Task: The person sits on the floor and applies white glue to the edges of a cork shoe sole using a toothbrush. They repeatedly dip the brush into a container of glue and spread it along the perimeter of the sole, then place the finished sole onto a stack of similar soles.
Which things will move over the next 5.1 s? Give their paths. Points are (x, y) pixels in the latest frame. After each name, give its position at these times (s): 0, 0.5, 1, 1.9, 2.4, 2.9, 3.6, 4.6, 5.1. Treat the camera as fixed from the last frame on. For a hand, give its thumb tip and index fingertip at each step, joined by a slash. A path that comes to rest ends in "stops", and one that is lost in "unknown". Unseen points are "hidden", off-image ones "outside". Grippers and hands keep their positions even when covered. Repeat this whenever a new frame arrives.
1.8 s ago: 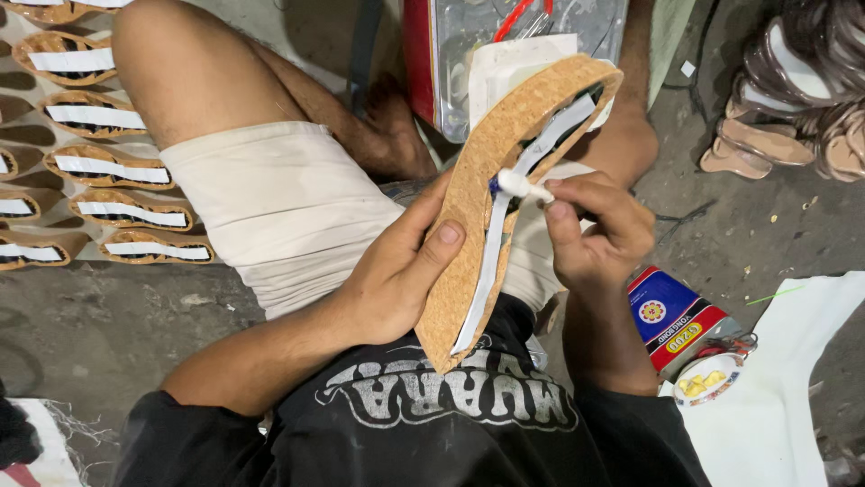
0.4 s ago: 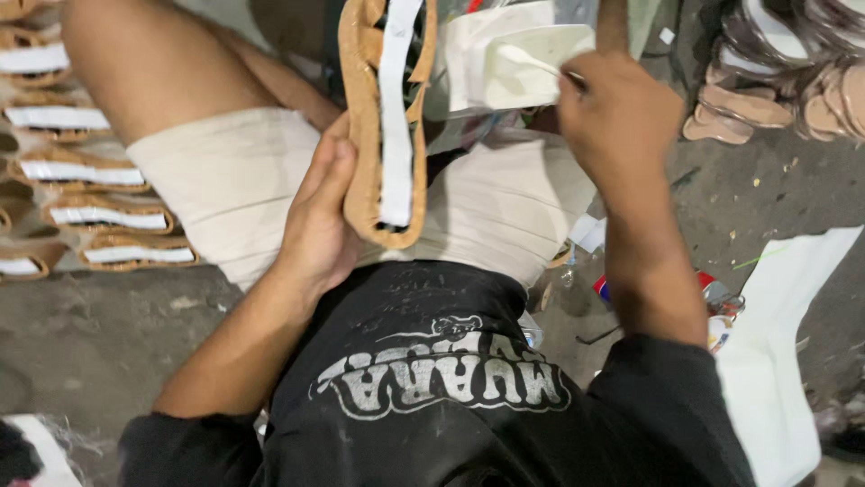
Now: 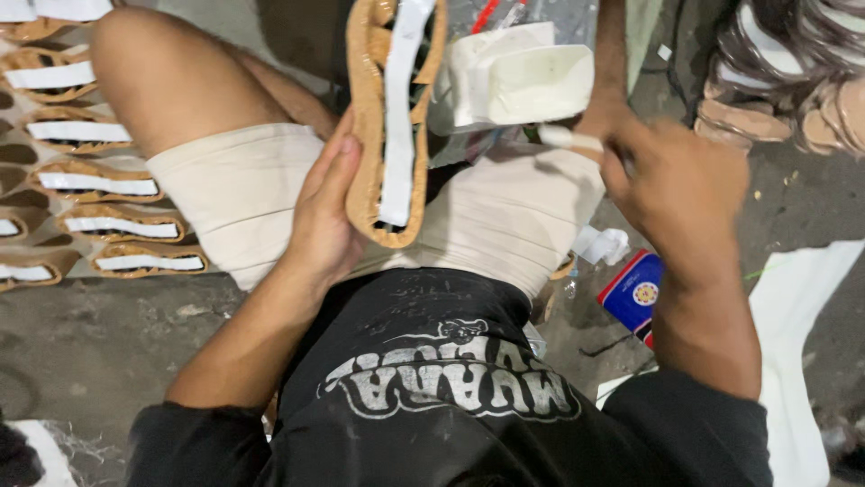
cork wedge sole with white strip: (392, 111) (438, 135) (431, 143) (399, 159) (356, 149) (406, 188) (410, 197) (395, 176) (392, 204)
white toothbrush with blue bristles: (595, 145) (496, 212) (486, 243) (549, 229) (578, 167) (501, 145) (495, 163) (466, 201) (520, 179)
left hand: (350, 141)/(370, 101) (401, 160)/(404, 101) (392, 157)/(404, 111) (401, 194)/(403, 115) (323, 253)/(304, 113) (330, 176)/(355, 79) (360, 174)/(376, 92) (293, 89)/(350, 68) (357, 156)/(407, 166)
right hand: (609, 150)/(621, 147) (504, 216)/(507, 205) (493, 235)/(501, 225) (561, 219)/(558, 196) (590, 189)/(594, 165) (516, 166)/(527, 147) (509, 166)/(518, 157) (494, 195)/(492, 188) (548, 90)/(559, 86)

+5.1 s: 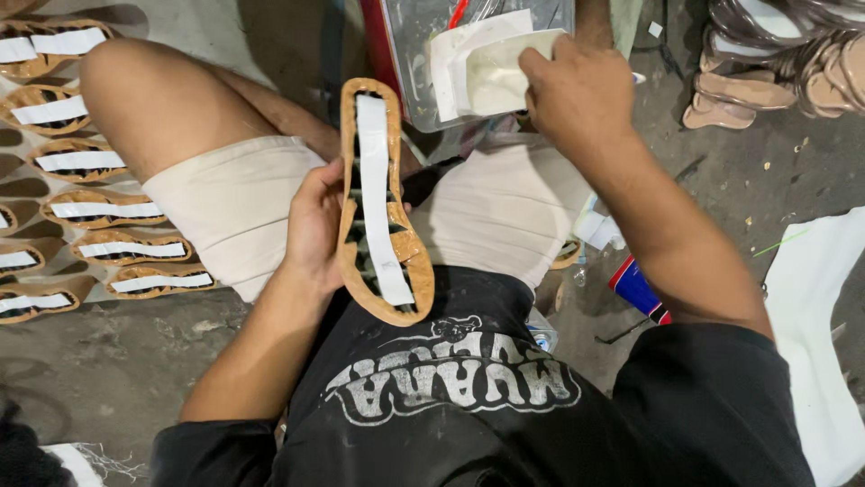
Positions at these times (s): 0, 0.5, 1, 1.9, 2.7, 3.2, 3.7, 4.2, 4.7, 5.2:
cork wedge sole with white strip: (378, 203) (408, 219) (421, 231) (427, 225) (378, 156) (428, 166) (431, 160) (424, 145) (422, 144) (391, 141)
white toothbrush with blue bristles: (498, 166) (547, 142) (506, 129) (519, 119) (545, 85) (502, 154) (487, 151) (458, 214) (464, 221) (543, 84)
left hand: (338, 159)/(390, 164) (366, 166)/(376, 106) (382, 179)/(382, 108) (382, 177)/(382, 106) (317, 154)/(396, 158) (360, 174)/(392, 117) (370, 181)/(390, 114) (366, 182)/(377, 107) (369, 182)/(374, 111) (322, 146)/(378, 117)
right hand: (526, 73)/(536, 67) (557, 148)/(562, 134) (518, 137)/(529, 123) (532, 138)/(537, 129) (558, 91)/(567, 81) (513, 169)/(518, 155) (499, 158)/(511, 148) (477, 204)/(486, 195) (470, 211)/(478, 197) (554, 91)/(561, 80)

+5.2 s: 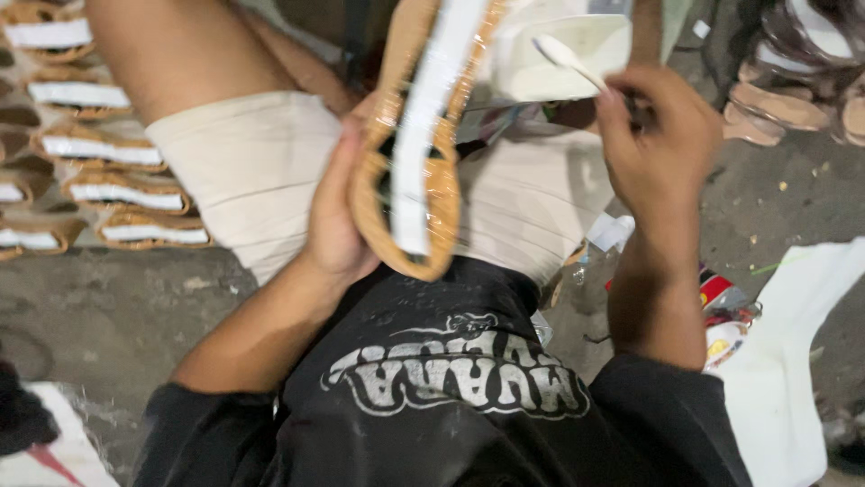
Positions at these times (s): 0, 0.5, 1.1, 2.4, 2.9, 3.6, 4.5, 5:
cork wedge sole with white strip: (422, 122) (410, 105) (470, 114) (439, 142) (416, 144) (414, 145) outside outside
white toothbrush with blue bristles: (592, 78) (609, 124) (480, 199) (486, 259) (501, 263) (503, 185) (776, 128) (734, 122)
left hand: (347, 120)/(409, 93) (332, 108)/(424, 117) (380, 149)/(425, 91) (350, 134)/(439, 129) (314, 134)/(426, 120) (303, 172)/(383, 105) (268, 2)/outside outside
right hand: (603, 87)/(612, 77) (628, 133)/(643, 122) (493, 206)/(496, 192) (495, 241)/(503, 234) (503, 243)/(518, 234) (518, 192)/(535, 185) (678, 124)/(699, 138) (689, 101)/(685, 126)

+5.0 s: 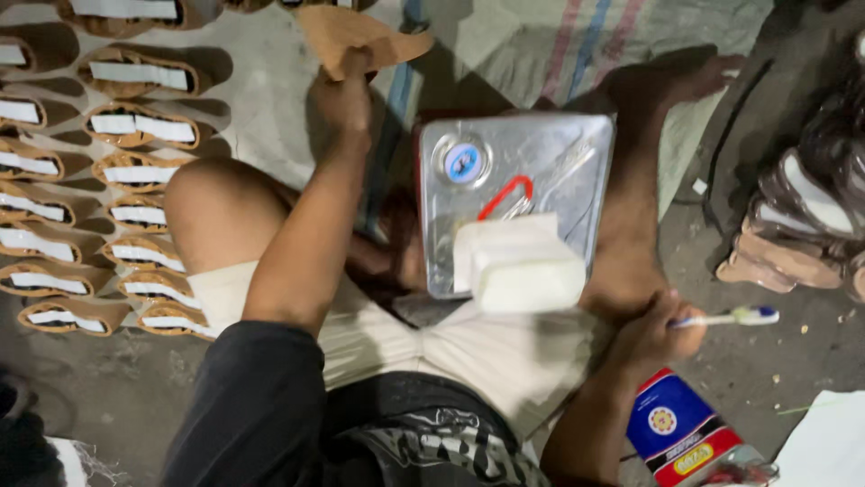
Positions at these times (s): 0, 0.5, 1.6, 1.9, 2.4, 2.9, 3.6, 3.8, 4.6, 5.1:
white toothbrush with blue bristles: (714, 319) (731, 319) hidden hidden (699, 374) (607, 475) (573, 356) (563, 320) (518, 396) (515, 421)
cork wedge sole with white strip: hidden hidden hidden hidden (639, 333) (500, 380) (366, 411) (370, 412) outside outside
right hand: (673, 289)/(669, 311) (680, 287)/(675, 305) (595, 258)/(591, 260) (600, 260)/(596, 262) (658, 361)/(665, 382) (567, 456)/(581, 467) (542, 314)/(532, 303) (580, 334)/(579, 325) (521, 411)/(533, 404) (525, 428)/(536, 434)

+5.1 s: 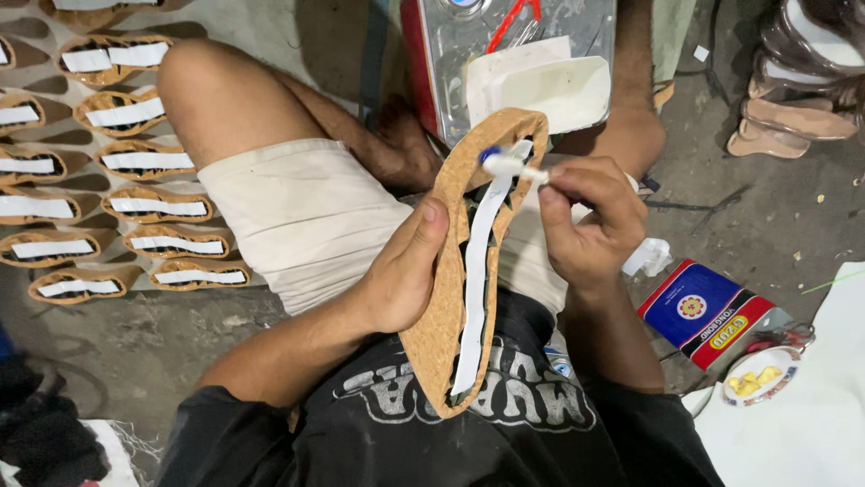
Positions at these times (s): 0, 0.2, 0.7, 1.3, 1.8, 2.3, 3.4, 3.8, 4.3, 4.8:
white toothbrush with blue bristles: (537, 176) (517, 208) (526, 198) (505, 204) (572, 100) (602, 191) (515, 238) (518, 232) (507, 291) (574, 112)
cork wedge sole with white strip: (468, 264) (465, 260) (462, 252) (449, 219) (406, 167) (434, 177) (471, 196) (475, 190) (441, 184) (411, 131)
left hand: (430, 204)/(492, 215) (428, 202)/(489, 212) (422, 204)/(477, 179) (391, 175)/(465, 189) (373, 156)/(436, 165) (396, 165)/(432, 137) (438, 206)/(448, 140) (438, 207)/(446, 139) (409, 181)/(413, 139) (367, 162)/(399, 120)
right hand: (548, 185)/(559, 176) (537, 202)/(548, 195) (541, 194)/(552, 188) (535, 208)/(537, 201) (587, 109)/(589, 98) (614, 194)/(623, 184) (523, 236)/(534, 223) (525, 234)/(538, 221) (523, 274)/(534, 267) (586, 105)/(586, 93)

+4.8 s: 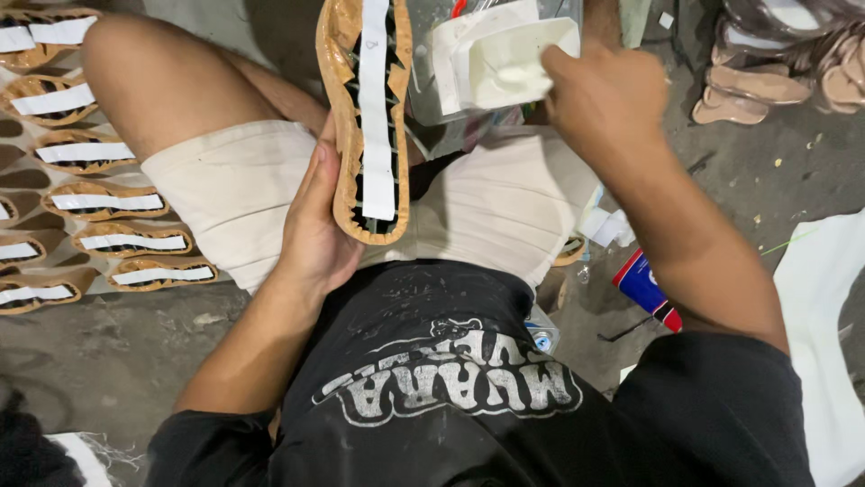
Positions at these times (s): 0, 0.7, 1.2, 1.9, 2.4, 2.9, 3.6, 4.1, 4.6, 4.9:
white toothbrush with blue bristles: (538, 81) (477, 211) (479, 232) (485, 222) (532, 218) (543, 88) (484, 178) (487, 186) (489, 165) (487, 180)
cork wedge sole with white strip: (369, 108) (410, 118) (404, 128) (426, 138) (397, 138) (321, 137) (414, 182) (416, 198) (417, 230) (413, 227)
left hand: (323, 144)/(356, 97) (382, 150)/(371, 83) (377, 152)/(370, 91) (386, 156)/(402, 108) (370, 167)/(378, 106) (307, 245)/(277, 124) (371, 216)/(354, 111) (376, 224)/(369, 122) (367, 209)/(383, 126) (356, 191)/(387, 121)
right hand: (550, 73)/(549, 60) (492, 220)/(494, 205) (491, 225)/(497, 215) (498, 214)/(504, 205) (538, 196)/(544, 181) (560, 83)/(567, 75) (504, 194)/(510, 174) (503, 184)/(517, 172) (506, 169)/(523, 155) (501, 175)/(516, 161)

